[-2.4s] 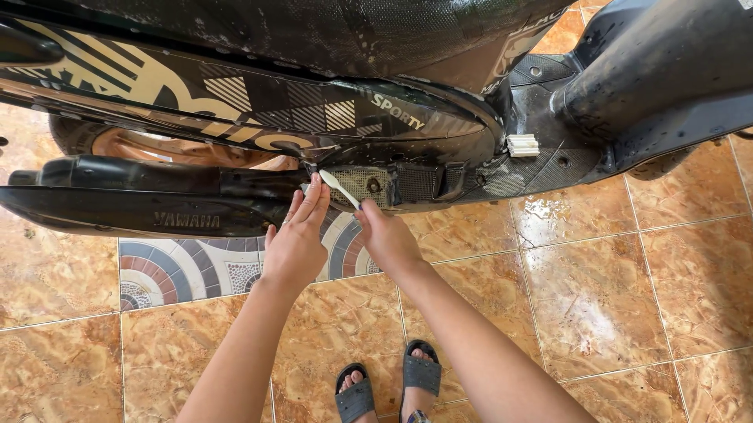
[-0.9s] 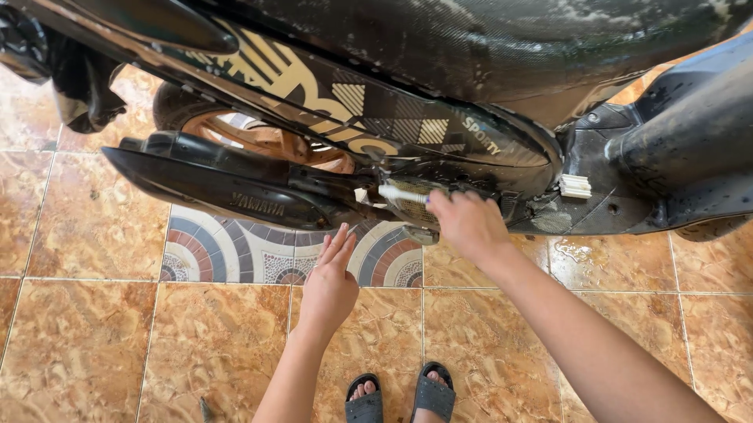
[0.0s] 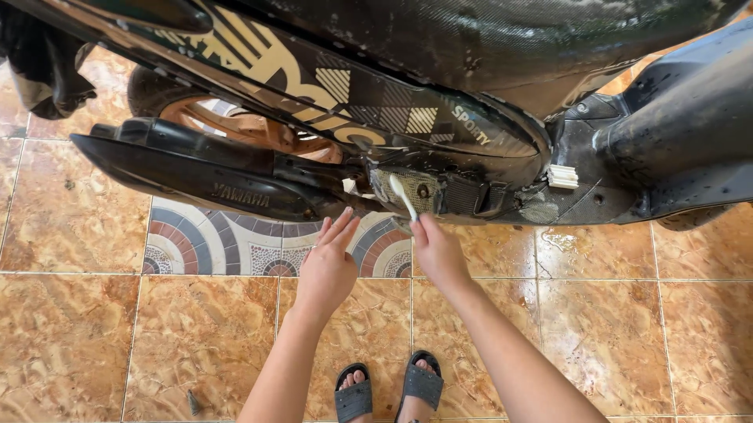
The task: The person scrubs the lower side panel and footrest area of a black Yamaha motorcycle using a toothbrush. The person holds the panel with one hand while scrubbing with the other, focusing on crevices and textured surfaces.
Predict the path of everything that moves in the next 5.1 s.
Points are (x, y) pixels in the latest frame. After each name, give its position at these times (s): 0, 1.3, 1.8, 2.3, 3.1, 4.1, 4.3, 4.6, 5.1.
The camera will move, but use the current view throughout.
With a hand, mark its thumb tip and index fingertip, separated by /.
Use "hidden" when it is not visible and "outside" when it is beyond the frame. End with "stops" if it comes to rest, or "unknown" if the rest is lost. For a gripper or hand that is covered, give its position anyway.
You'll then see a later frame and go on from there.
white and purple toothbrush: (409, 207) (406, 200) (412, 214) (426, 226) (421, 237) (432, 233) (395, 217) (433, 231) (417, 218)
left hand: (338, 257)/(355, 220) (368, 228)/(372, 187) (340, 221)/(375, 187) (339, 223)/(379, 192) (341, 228)/(376, 189) stops
right hand: (413, 228)/(417, 239) (410, 218)/(417, 225) (415, 236)/(414, 242) (427, 245)/(424, 251) (418, 254)/(414, 263) (426, 248)/(424, 258) (398, 240)/(398, 250) (437, 247)/(438, 256) (423, 231)/(427, 238)

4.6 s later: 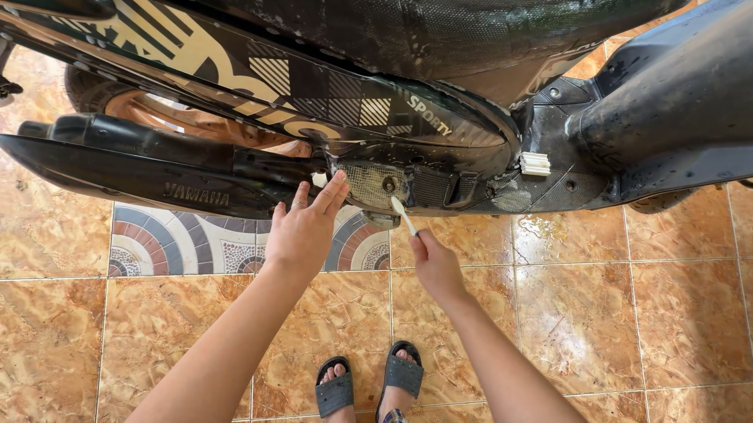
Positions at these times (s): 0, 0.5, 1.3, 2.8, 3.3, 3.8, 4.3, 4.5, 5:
white and purple toothbrush: (408, 222) (391, 210) (392, 200) (398, 222) (406, 213) (406, 201) (405, 205) (397, 232) (405, 209)
right hand: (411, 239)/(413, 247) (397, 223)/(402, 229) (396, 217)/(398, 225) (391, 235)/(390, 248) (398, 230)/(393, 242) (399, 213)/(393, 232) (395, 221)/(390, 231) (390, 248)/(387, 261) (400, 225)/(393, 237)

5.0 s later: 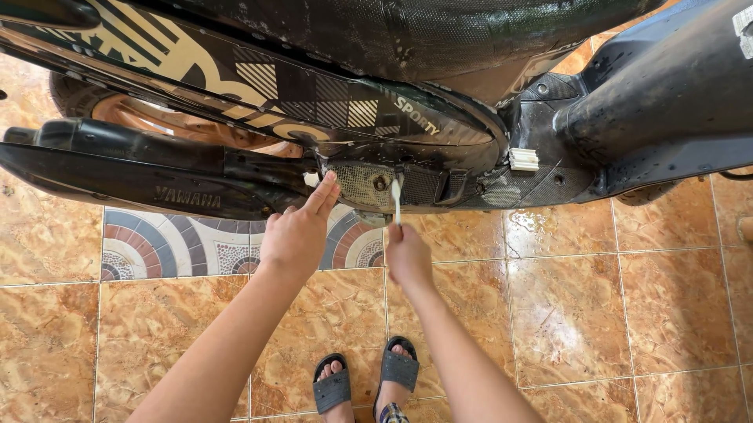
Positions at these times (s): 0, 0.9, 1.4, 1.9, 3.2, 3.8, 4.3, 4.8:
white and purple toothbrush: (397, 210) (406, 193) (408, 186) (415, 180) (387, 182) (404, 186) (408, 192) (390, 200)
right hand: (392, 226)/(385, 238) (407, 210)/(402, 221) (414, 196)/(423, 206) (415, 183)/(431, 198) (393, 196)/(403, 215) (403, 195)/(415, 225) (407, 203)/(412, 237) (388, 214)/(389, 248)

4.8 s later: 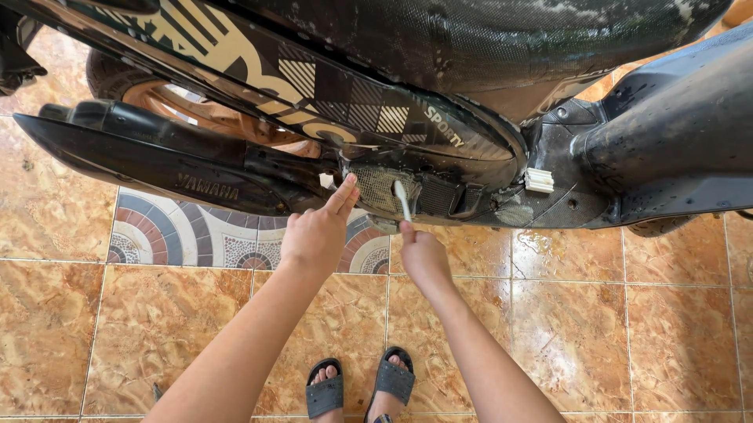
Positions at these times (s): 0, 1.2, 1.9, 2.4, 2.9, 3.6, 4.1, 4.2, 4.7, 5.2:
white and purple toothbrush: (406, 210) (407, 226) (410, 226) (387, 227) (387, 210) (394, 207) (426, 220) (430, 211) (423, 216) (448, 238)
left hand: (322, 233)/(353, 185) (321, 234)/(353, 184) (321, 233)/(352, 184) (322, 234)/(352, 184) (322, 233)/(355, 186) (308, 232)/(331, 183) (354, 234)/(378, 195) (370, 236)/(378, 195) (348, 242)/(377, 197) (355, 213)/(377, 199)
right hand: (402, 224)/(400, 259) (404, 242)/(395, 270) (403, 238)/(397, 275) (383, 242)/(379, 269) (384, 222)/(385, 249) (393, 219)/(395, 248) (427, 233)/(419, 267) (434, 225)/(422, 256) (422, 235)/(412, 264) (452, 248)/(447, 279)

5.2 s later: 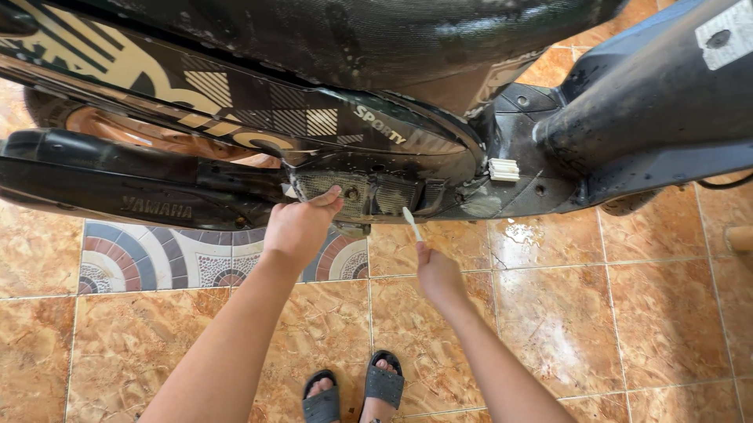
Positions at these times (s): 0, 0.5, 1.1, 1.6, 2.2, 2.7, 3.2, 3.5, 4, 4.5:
white and purple toothbrush: (416, 233) (509, 193) (505, 176) (419, 215) (396, 229) (411, 221) (417, 211) (416, 216) (410, 213) (395, 205)
left hand: (315, 218)/(337, 202) (322, 213)/(334, 199) (336, 212)/(339, 202) (341, 212)/(335, 191) (326, 208)/(324, 191) stops
right hand: (421, 243)/(420, 274) (515, 210)/(508, 210) (500, 197)/(510, 174) (428, 239)/(419, 241) (399, 255)/(394, 256) (411, 242)/(406, 244) (416, 228)/(412, 231) (411, 233)/(407, 238) stops

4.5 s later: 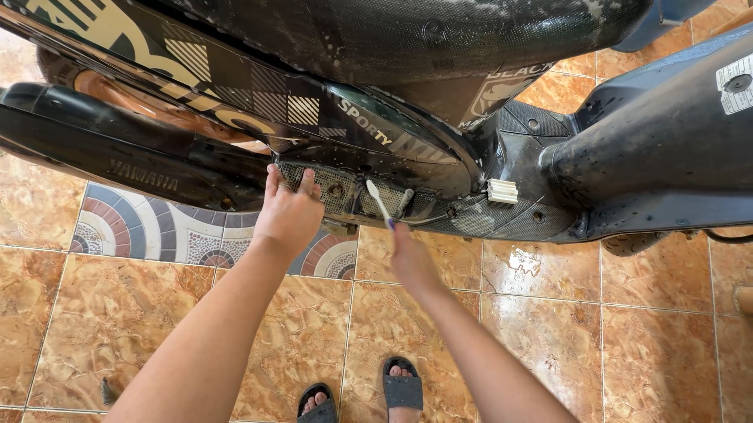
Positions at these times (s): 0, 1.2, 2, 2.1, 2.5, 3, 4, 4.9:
white and purple toothbrush: (384, 209) (406, 195) (404, 190) (397, 189) (398, 194) (390, 208) (402, 218) (398, 217)
right hand: (393, 243)/(390, 240) (430, 201)/(427, 198) (420, 199)/(419, 204) (416, 197)/(416, 197) (422, 201)/(419, 203) (406, 218)/(408, 223) (409, 231)/(410, 231) (414, 227)/(413, 230)

